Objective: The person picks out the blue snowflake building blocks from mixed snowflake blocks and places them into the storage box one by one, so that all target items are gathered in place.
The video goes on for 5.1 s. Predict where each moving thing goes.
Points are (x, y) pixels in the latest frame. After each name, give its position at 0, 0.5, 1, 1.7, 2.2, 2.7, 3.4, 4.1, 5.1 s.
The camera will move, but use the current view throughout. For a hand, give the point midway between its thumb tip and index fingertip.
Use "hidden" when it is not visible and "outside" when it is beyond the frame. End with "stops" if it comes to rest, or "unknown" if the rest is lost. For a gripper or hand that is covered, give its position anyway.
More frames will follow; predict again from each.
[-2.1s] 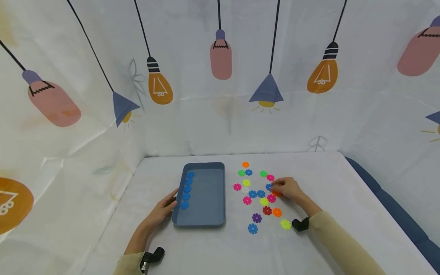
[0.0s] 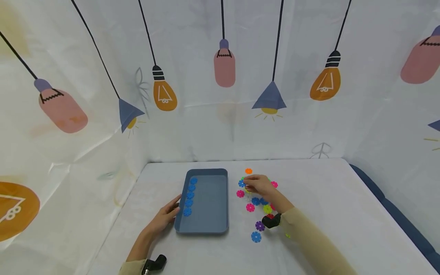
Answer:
blue snowflake block: (242, 184) (228, 176) (216, 171) (206, 173) (203, 176) (204, 182) stops
right hand: (246, 182) (230, 175) (217, 169) (208, 170) (205, 174) (205, 179) stops

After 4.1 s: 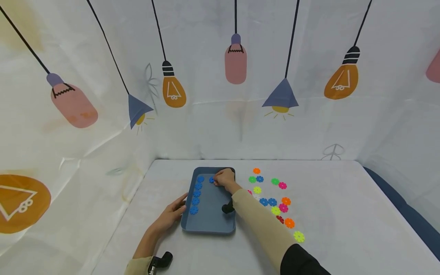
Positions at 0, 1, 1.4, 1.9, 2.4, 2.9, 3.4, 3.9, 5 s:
right hand: (214, 179) (213, 180) (213, 181) (212, 181) (215, 173) (238, 166) (256, 171) (264, 178) (263, 182)

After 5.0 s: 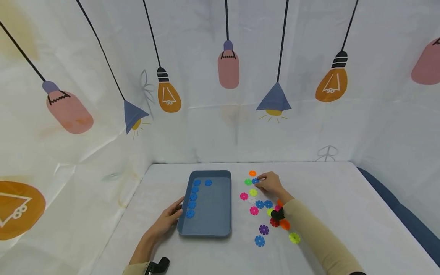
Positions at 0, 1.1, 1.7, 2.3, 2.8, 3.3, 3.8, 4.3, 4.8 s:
blue snowflake block: (255, 181) (252, 181) (245, 179) (233, 177) (218, 180) (209, 182) (207, 185) (207, 187) (206, 189)
right hand: (258, 184) (256, 181) (249, 178) (236, 176) (220, 178) (211, 180) (210, 183) (209, 185) (208, 187)

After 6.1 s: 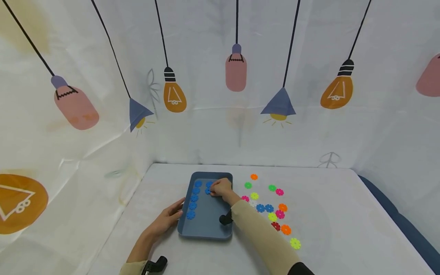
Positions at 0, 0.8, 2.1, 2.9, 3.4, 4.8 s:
right hand: (210, 191) (210, 191) (223, 184) (267, 186) (274, 196) (271, 209)

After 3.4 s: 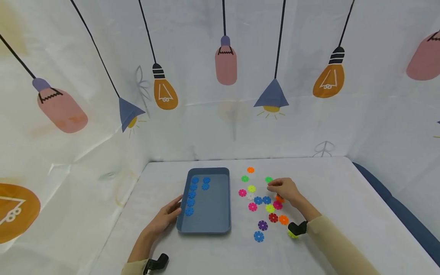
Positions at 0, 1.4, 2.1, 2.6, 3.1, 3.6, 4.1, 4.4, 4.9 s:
blue snowflake block: (267, 200) (266, 199) (265, 198) (255, 198) (244, 196) (237, 195) (229, 195) (224, 194) (216, 194)
right hand: (270, 189) (268, 202) (267, 202) (257, 197) (245, 194) (237, 193) (229, 192) (224, 193) (216, 193)

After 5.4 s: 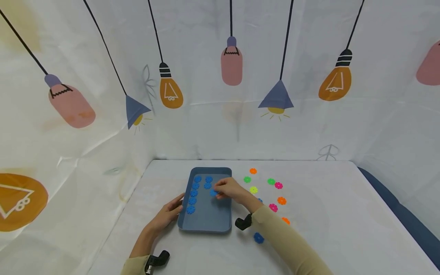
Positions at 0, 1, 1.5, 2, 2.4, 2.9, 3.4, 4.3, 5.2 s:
blue snowflake block: (214, 192) (205, 192) stops
right hand: (213, 191) (205, 190) (206, 191) (205, 191) (206, 192) (207, 192) (207, 193) (214, 186) (256, 194)

